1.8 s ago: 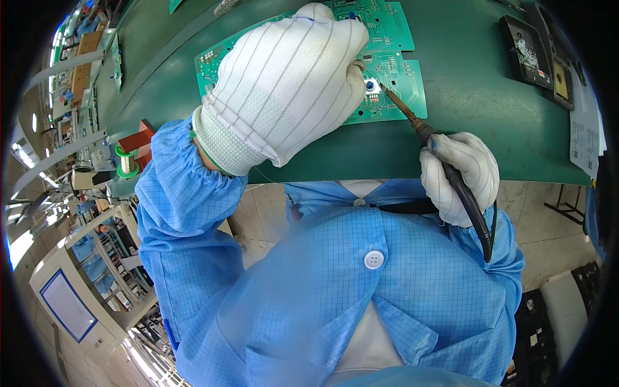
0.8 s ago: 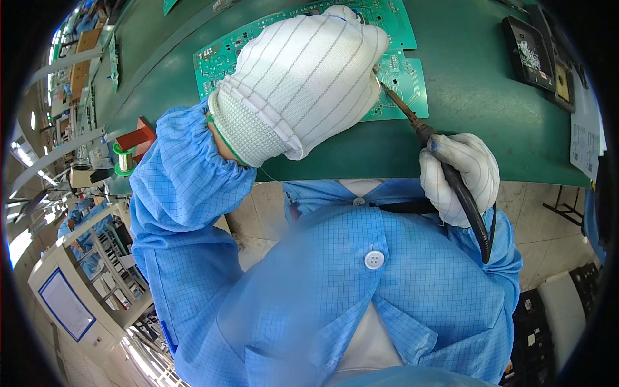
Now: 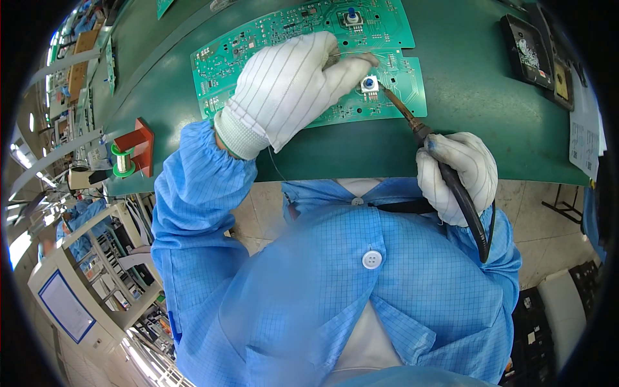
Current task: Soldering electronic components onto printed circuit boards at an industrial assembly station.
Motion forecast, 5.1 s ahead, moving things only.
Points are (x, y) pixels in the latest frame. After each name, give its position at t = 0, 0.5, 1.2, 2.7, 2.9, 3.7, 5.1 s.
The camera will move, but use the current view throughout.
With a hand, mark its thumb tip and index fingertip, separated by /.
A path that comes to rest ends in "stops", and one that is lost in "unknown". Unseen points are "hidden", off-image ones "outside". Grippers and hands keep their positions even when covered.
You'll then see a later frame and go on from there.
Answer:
black soldering iron: (445, 166) (445, 169) (444, 176) (350, 196) (351, 196) (341, 200) (458, 165)
thin solder wire: (275, 164) (274, 158) (275, 177) (258, 186) (259, 185) (264, 173) (318, 114)
left hand: (350, 79)/(334, 61) (375, 97)/(324, 64) (329, 90)/(330, 71) (306, 99)/(302, 93) (308, 99)/(304, 93) (317, 85)/(313, 67) (303, 117)/(295, 113)
right hand: (425, 152)/(433, 142) (424, 154)/(431, 144) (424, 159)/(433, 155) (341, 162)/(337, 158) (343, 161)/(338, 158) (333, 164)/(338, 164) (431, 144)/(443, 135)

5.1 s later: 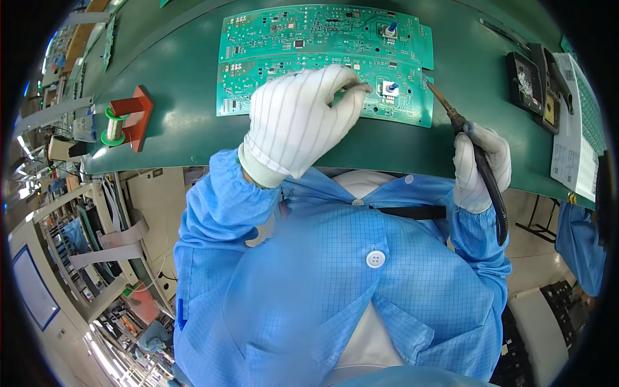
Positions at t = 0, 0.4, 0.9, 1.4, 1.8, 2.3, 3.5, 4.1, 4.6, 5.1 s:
black soldering iron: (478, 155) (478, 155) (475, 146) (468, 145) (462, 150) (458, 155) (449, 153) (446, 153) stops
thin solder wire: (373, 93) (372, 101) (373, 97) (380, 97) (382, 99) (379, 101) (379, 101) (381, 103) stops
left hand: (359, 93)/(351, 88) (352, 96)/(346, 92) (357, 91)/(349, 91) (361, 92)/(360, 85) (362, 92)/(363, 84) (359, 95)/(357, 88) (355, 106)/(354, 104) (357, 108)/(357, 103) (360, 106)/(358, 99) (361, 106)/(359, 101)
right hand: (456, 138)/(467, 130) (464, 135)/(470, 128) (469, 151)/(474, 140) (461, 159)/(464, 147) (455, 164)/(459, 152) (448, 173)/(455, 160) (441, 169)/(439, 156) stops

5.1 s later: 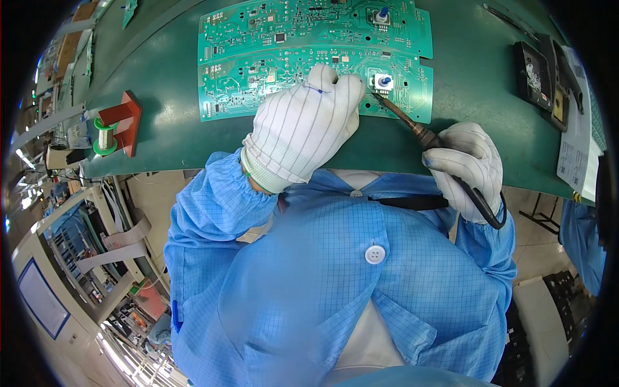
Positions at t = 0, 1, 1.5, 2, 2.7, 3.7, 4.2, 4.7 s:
black soldering iron: (437, 148) (453, 148) (561, 153) (463, 139) (565, 155) (546, 129) (547, 127) (545, 122)
thin solder wire: (369, 94) (368, 93) (369, 93) (368, 94) (390, 100) (209, 2) (230, 0) (214, 3)
left hand: (345, 98)/(341, 93) (341, 95)/(339, 92) (345, 95)/(341, 92) (346, 95)/(339, 95) (369, 102)/(364, 102) (204, 5)/(200, 8) (222, 9)/(216, 21) (219, 15)/(214, 22)
right hand: (433, 167)/(429, 155) (451, 165)/(455, 151) (544, 138)/(549, 121) (463, 160)/(462, 139) (551, 143)/(558, 134) (538, 119)/(539, 108) (535, 123)/(540, 109) (538, 117)/(542, 108)

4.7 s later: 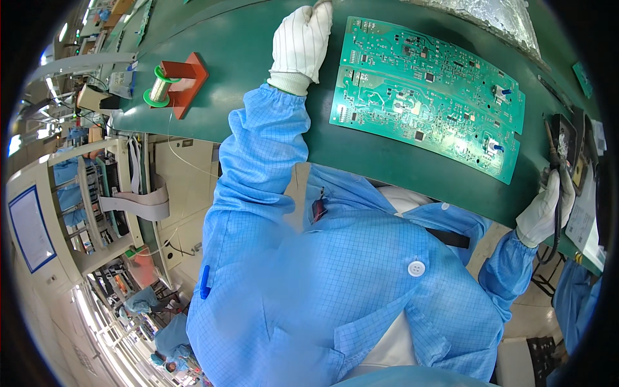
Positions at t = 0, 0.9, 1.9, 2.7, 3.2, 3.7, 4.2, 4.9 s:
black soldering iron: (559, 176) (562, 172) (559, 171) (580, 196) (589, 166) (587, 143) stops
green and cream circuit board panel: (435, 96) (438, 104) (442, 113) (433, 116) (433, 114) (439, 114) (440, 114) (445, 115)
thin solder wire: (326, 3) (324, 84) (322, 84) (329, 9) (314, 96) (320, 90) stops
left hand: (329, 15)/(318, 19) (354, 34)/(344, 25) (352, 42)/(330, 34) (339, 47)/(327, 39) (334, 48)/(320, 38) (348, 44)/(322, 33) (348, 42)/(324, 33) (352, 45)/(330, 34)
right hand: (555, 173)/(559, 167) (554, 176)/(561, 167) (556, 172)/(559, 166) (585, 204)/(585, 189) (594, 174)/(592, 167) (520, 157)/(520, 149) (523, 155)/(522, 152) (520, 171)/(526, 152)

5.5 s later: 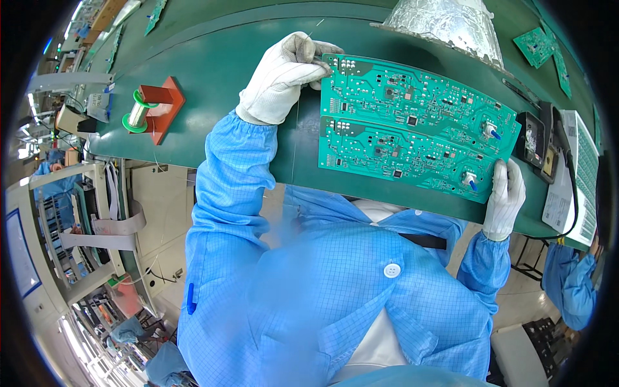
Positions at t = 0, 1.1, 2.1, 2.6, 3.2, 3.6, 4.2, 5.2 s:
green and cream circuit board panel: (416, 131) (416, 130) (417, 133) (405, 177) (435, 105) (440, 103) stops
thin solder wire: (298, 116) (296, 123) (297, 125) (290, 169) (312, 168) (305, 156) (291, 145) (303, 154)
left hand: (326, 68)/(302, 63) (323, 69)/(298, 60) (319, 68)/(296, 60) (294, 119)/(273, 111) (309, 80)/(283, 73) (305, 69)/(299, 57) (297, 69)/(294, 61) (295, 67)/(283, 58)
right hand: (494, 175)/(500, 158) (493, 170)/(498, 157) (495, 164)/(496, 160) (486, 198)/(484, 192) (509, 142)/(516, 132) (444, 199)/(470, 167) (300, 206)/(291, 165) (514, 178)/(537, 172)

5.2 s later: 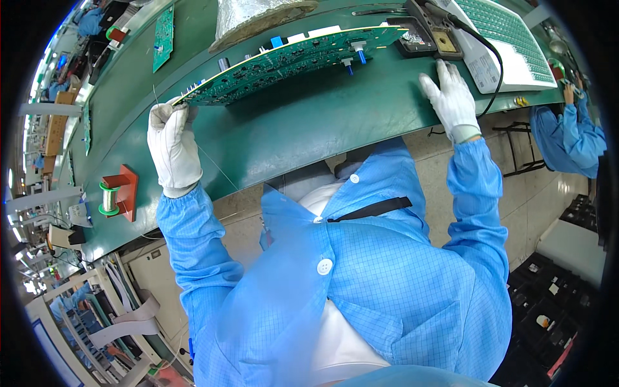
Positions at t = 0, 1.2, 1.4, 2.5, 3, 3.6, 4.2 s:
green and cream circuit board panel: (290, 64) (292, 57) (281, 62) (299, 100) (308, 107) (307, 112) (303, 112)
thin solder wire: (215, 164) (216, 170) (215, 173) (217, 186) (225, 184) stops
left hand: (177, 110)/(171, 109) (176, 96)/(179, 93) (172, 101)/(174, 98) (213, 139)/(192, 149) (224, 121)/(215, 104) (239, 117)/(221, 104) (235, 118)/(219, 108)
right hand: (421, 79)/(442, 59) (258, 197)/(240, 166) (339, 128)/(335, 92) (395, 76)/(394, 52) (392, 76)/(387, 60) (390, 78)/(386, 60) (387, 77)/(382, 60)

